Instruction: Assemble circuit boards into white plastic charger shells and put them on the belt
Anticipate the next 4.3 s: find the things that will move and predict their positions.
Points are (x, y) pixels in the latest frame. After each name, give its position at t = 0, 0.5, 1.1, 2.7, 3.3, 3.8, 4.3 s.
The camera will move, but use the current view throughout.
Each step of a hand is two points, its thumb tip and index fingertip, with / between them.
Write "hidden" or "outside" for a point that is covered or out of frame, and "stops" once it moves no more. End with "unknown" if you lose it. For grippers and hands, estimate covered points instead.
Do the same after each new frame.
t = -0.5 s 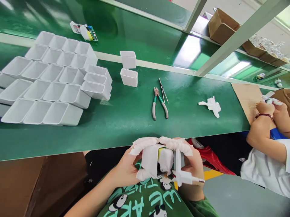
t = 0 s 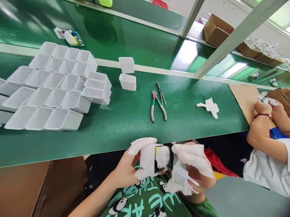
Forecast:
white plastic charger shell: (148, 159) (146, 159) (150, 137) (143, 136) (143, 135) (140, 136) (146, 134)
circuit board with white plug cap: (163, 157) (152, 163) (145, 135) (145, 138) hidden hidden hidden
left hand: (154, 171)/(153, 142) (140, 173)/(151, 134) (135, 137)/(131, 122) unknown

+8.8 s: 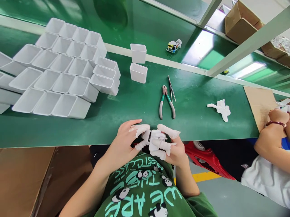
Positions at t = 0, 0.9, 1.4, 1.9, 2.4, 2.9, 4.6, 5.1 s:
white plastic charger shell: (152, 138) (154, 131) (149, 139) (152, 147) (163, 132) (157, 149) (144, 164) (144, 157)
circuit board with white plug cap: (153, 138) (159, 132) (162, 133) (164, 134) (166, 136) (169, 137) (156, 165) (155, 157)
left hand: (143, 139)/(149, 129) (125, 138)/(128, 126) (138, 148)/(134, 123) (148, 165)/(144, 132) (132, 146)/(130, 126) (152, 168)/(149, 137) (146, 171)/(152, 148) (145, 161)/(150, 144)
right hand: (151, 151)/(150, 142) (152, 151)/(155, 135) (156, 142)/(162, 130) (159, 145)/(151, 135) (164, 138)/(162, 142) (162, 150)/(168, 135) unknown

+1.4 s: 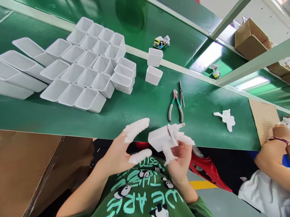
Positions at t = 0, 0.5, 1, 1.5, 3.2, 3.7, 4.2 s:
white plastic charger shell: (159, 139) (164, 147) (171, 134) (169, 150) (156, 163) (154, 156) (167, 133)
circuit board with white plug cap: (173, 135) (175, 136) (178, 138) (181, 140) (167, 165) (164, 157) (171, 134)
left hand: (148, 146)/(148, 123) (160, 164)/(160, 132) (144, 144)/(145, 125) (162, 167)/(165, 137) (157, 169)/(164, 149) (154, 160)/(162, 144) (134, 138)/(129, 120)
right hand: (165, 143)/(172, 133) (172, 146)/(162, 135) (173, 140)/(168, 143) (172, 151)/(178, 137) unknown

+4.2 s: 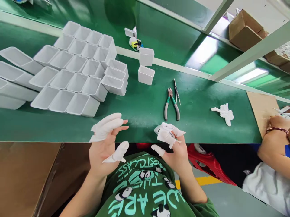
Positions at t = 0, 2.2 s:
white plastic charger shell: (163, 132) (155, 150)
circuit board with white plug cap: (168, 133) (172, 150)
left hand: (129, 140)/(122, 123) (155, 152)/(150, 132)
right hand: (157, 143)/(160, 133) (168, 162)/(183, 155)

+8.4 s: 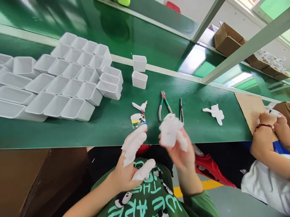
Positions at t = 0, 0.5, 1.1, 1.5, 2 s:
white plastic charger shell: (169, 133) (184, 58) (178, 41) stops
circuit board with white plug cap: (138, 119) (138, 119) (140, 120) (143, 115) (154, 120)
white plastic charger shell: (77, 110) (77, 110) (102, 122) (120, 127) (128, 134)
left hand: (149, 159)/(144, 137) (113, 140)/(101, 123) (101, 131)/(101, 126) (122, 135)/(108, 119) (130, 141)/(123, 123)
right hand: (179, 128)/(172, 118) (178, 57)/(183, 51) (155, 111)/(150, 112) (152, 113)/(143, 110) (158, 122)/(149, 114)

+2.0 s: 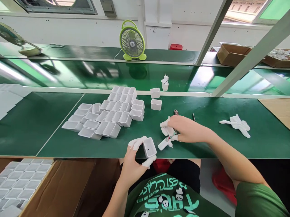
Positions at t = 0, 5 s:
white plastic charger shell: (150, 148) (164, 169)
left hand: (151, 155)/(145, 139) (157, 147)/(166, 158)

